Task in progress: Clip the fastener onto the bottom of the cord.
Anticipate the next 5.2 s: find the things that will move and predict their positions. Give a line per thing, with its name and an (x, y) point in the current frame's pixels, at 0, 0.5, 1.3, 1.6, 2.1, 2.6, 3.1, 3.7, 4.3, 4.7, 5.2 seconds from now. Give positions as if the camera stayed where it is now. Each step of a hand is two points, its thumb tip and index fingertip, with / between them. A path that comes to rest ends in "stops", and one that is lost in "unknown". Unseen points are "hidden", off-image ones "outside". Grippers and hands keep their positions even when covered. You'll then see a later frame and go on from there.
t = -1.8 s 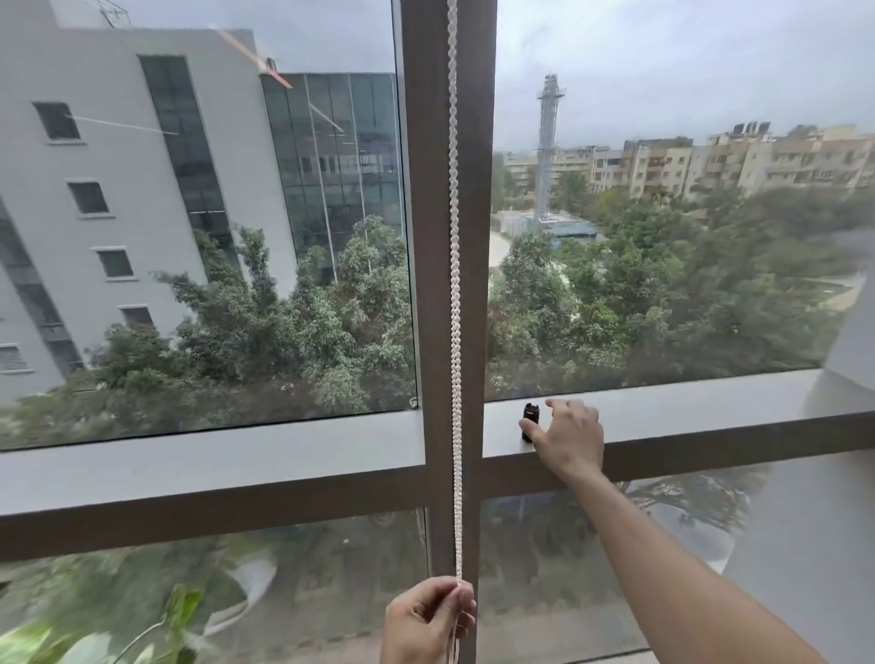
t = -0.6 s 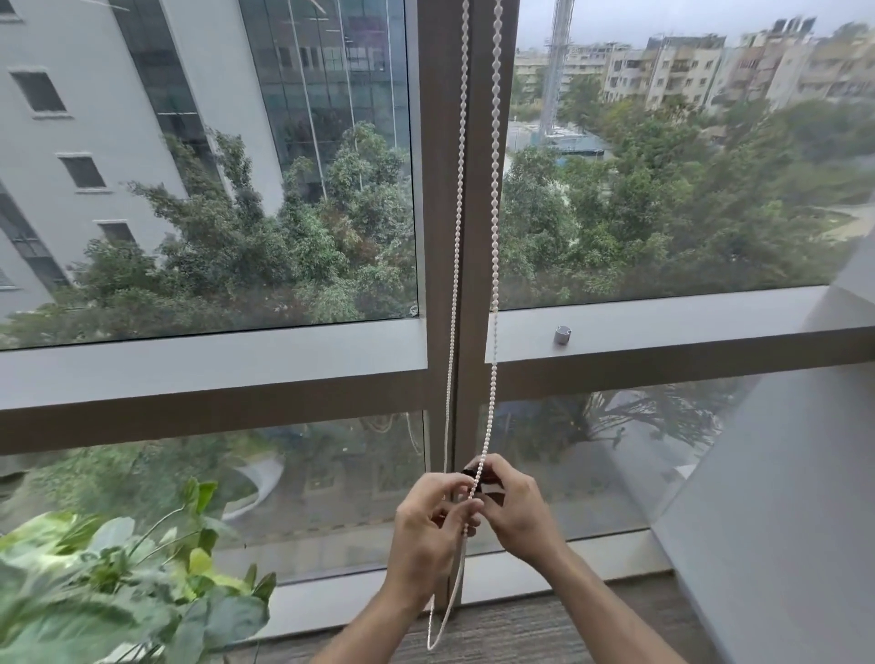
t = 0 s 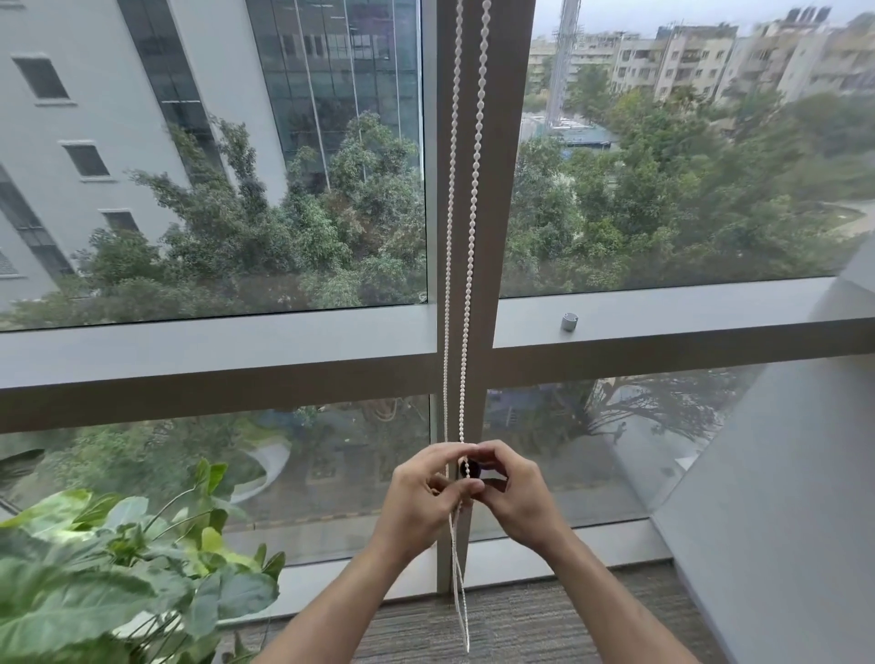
white beaded blind cord: (465, 329) (471, 327) (463, 325) (473, 324) (452, 322) (461, 314) (466, 311) (468, 304) (459, 317) (460, 317) (453, 320)
black fastener body: (470, 468) (462, 471) (465, 470) (467, 469) (462, 460) (474, 452) (478, 450) (471, 448) (460, 449) (454, 453) (449, 458)
small grey fastener cap: (569, 323) (569, 323) (569, 323) (569, 323) (569, 323) (569, 323) (569, 321) (521, 370) (466, 439) (455, 443) (449, 448)
left hand: (480, 480)/(481, 443) (483, 487)/(478, 447) (477, 489)/(475, 441) (482, 490)/(481, 447) (489, 480)/(477, 435) (492, 477)/(484, 435) (501, 472)/(490, 428) (488, 471)/(483, 429) (481, 466)/(481, 421) (476, 470)/(478, 436) (467, 474)/(470, 450)
right hand: (462, 481)/(464, 456) (458, 485)/(471, 463) (460, 489)/(472, 449) (461, 490)/(473, 442) (517, 449)/(518, 422) (559, 348)/(577, 339) (557, 324)/(567, 325) (518, 377)/(514, 359) (477, 439)/(457, 417) (465, 444)/(446, 421) (461, 445)/(439, 424)

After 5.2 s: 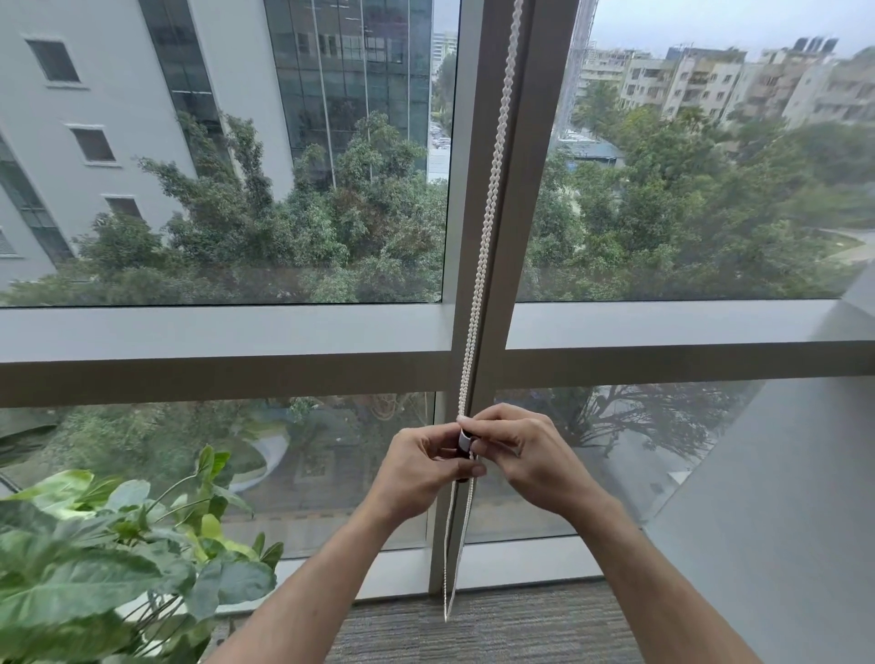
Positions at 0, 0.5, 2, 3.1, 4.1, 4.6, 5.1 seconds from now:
white beaded blind cord: (474, 318) (472, 319) (485, 329) (455, 398) (462, 515) (462, 564) (465, 567)
black fastener body: (465, 450) (462, 465) (472, 483) (450, 633) outside outside outside
small grey fastener cap: (466, 441) (468, 441) (452, 480) (434, 618) outside outside outside
left hand: (482, 467)/(486, 444) (487, 472)/(468, 406) (461, 460)/(466, 455) (434, 552)/(432, 554) (464, 596)/(466, 589) (469, 605)/(467, 596) (469, 608)/(468, 602)
right hand: (477, 438)/(457, 417) (475, 438)/(465, 422) (467, 481)/(462, 464) (444, 639)/(446, 617) outside outside outside

